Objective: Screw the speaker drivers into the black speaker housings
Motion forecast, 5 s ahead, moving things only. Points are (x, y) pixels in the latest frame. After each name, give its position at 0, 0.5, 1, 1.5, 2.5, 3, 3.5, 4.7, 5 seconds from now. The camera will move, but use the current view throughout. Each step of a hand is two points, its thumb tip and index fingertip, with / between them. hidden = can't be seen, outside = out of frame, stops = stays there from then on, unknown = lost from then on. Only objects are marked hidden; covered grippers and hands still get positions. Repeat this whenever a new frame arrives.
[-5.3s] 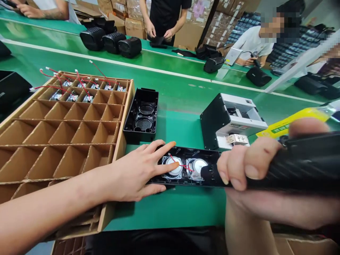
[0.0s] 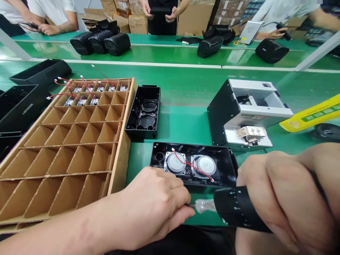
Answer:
black electric screwdriver: hidden hidden (288, 105) (262, 82) (240, 89) (206, 106) (261, 92) hidden hidden
left hand: (193, 212)/(185, 214) (195, 212)/(186, 195) (171, 169)/(171, 151) (171, 169)/(173, 157) (170, 168)/(173, 158) (168, 166)/(171, 154) (173, 171)/(177, 162) (159, 181)/(179, 164) (168, 187)/(183, 165)

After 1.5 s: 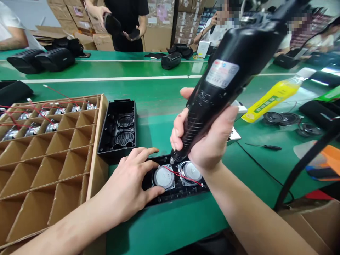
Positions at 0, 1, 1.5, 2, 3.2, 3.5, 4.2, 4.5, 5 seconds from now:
black electric screwdriver: (215, 92) (201, 99) (177, 117) (217, 100) (227, 93) hidden (158, 101) (160, 102) (152, 114)
left hand: (160, 186)/(160, 171) (159, 185)/(160, 172) (157, 183)/(158, 169) (162, 188)/(164, 177) (148, 205)/(167, 178) (161, 209)/(172, 178) (166, 211)/(174, 177) (166, 211)/(174, 177) (163, 209)/(172, 176)
right hand: (252, 96)/(182, 92) (225, 102)/(173, 100) (194, 123)/(162, 133) (247, 101)/(190, 89) unknown

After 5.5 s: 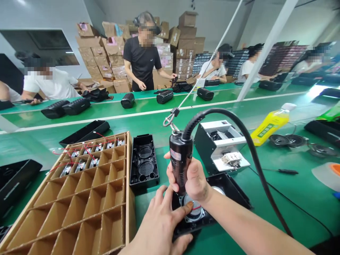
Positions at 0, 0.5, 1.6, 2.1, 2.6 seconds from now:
black electric screwdriver: (180, 159) (175, 167) (299, 123) (285, 158) (267, 205)
left hand: (183, 240)/(192, 205) (182, 240)/(190, 207) (191, 206)/(194, 209) (188, 203)/(197, 212) (203, 253)/(196, 213)
right hand: (190, 163)/(167, 168) (187, 166)/(164, 170) outside/(270, 116) unknown

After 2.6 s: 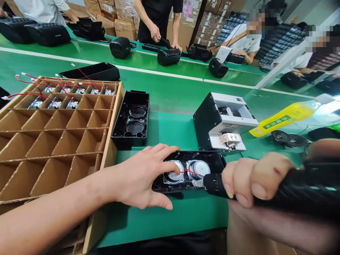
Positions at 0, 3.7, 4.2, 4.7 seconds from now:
black electric screwdriver: (282, 188) hidden hidden (200, 186)
left hand: (171, 209)/(175, 177) (167, 202)/(176, 176) stops

